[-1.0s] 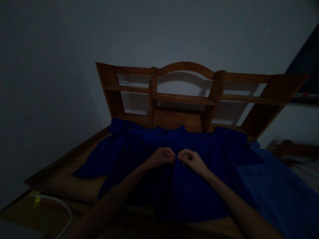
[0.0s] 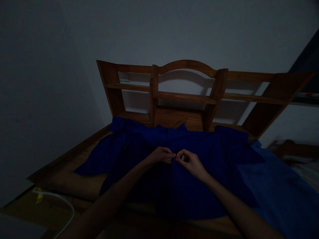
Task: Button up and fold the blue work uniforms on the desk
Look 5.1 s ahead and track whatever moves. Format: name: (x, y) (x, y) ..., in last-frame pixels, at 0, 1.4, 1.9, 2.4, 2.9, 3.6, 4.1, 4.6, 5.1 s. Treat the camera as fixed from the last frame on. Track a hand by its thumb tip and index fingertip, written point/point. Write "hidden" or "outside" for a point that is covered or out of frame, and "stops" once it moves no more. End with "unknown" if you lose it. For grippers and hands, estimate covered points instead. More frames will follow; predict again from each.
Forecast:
left hand: (176, 155)/(174, 156) (174, 160)/(172, 157) (174, 160)/(173, 156) (173, 160)/(173, 155) (173, 160)/(173, 154) (174, 162)/(173, 157) (175, 162)/(174, 158) (174, 161)/(174, 158) (176, 158)/(175, 156)

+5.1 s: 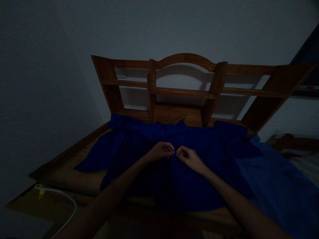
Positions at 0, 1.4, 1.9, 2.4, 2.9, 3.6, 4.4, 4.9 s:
left hand: (175, 153)/(174, 152) (174, 158)/(169, 157) stops

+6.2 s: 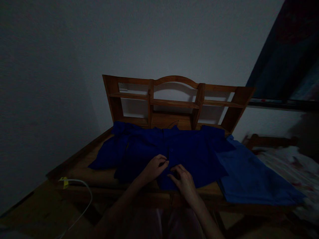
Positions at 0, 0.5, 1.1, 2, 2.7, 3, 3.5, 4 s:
left hand: (168, 162)/(170, 164) (168, 170)/(169, 167) (175, 171)/(176, 169) (175, 169)/(173, 169) (174, 169)/(172, 169) (174, 169)/(174, 168) (173, 170)/(174, 169) (173, 170)/(174, 171)
right hand: (171, 174)/(170, 172) (174, 171)/(177, 161) (180, 164)/(180, 166) (180, 164)/(180, 167) (180, 166)/(177, 170) (176, 169)/(176, 168) (179, 168)/(178, 171) (177, 169)/(176, 172)

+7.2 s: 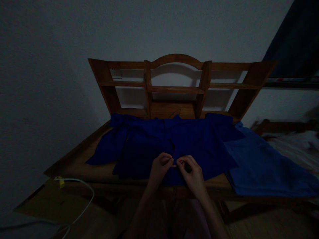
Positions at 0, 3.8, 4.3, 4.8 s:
dark blue work jacket with reflective stripe: (171, 148) hidden (150, 150) (149, 156)

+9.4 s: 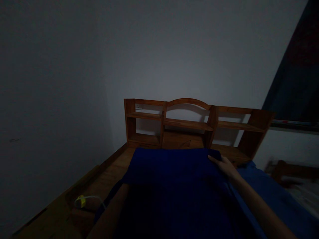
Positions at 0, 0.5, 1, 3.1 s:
dark blue work jacket with reflective stripe: (176, 189) (172, 192) (172, 190) (175, 212)
right hand: (209, 158)/(207, 159) (207, 170)/(209, 172) (208, 171)/(207, 162) unknown

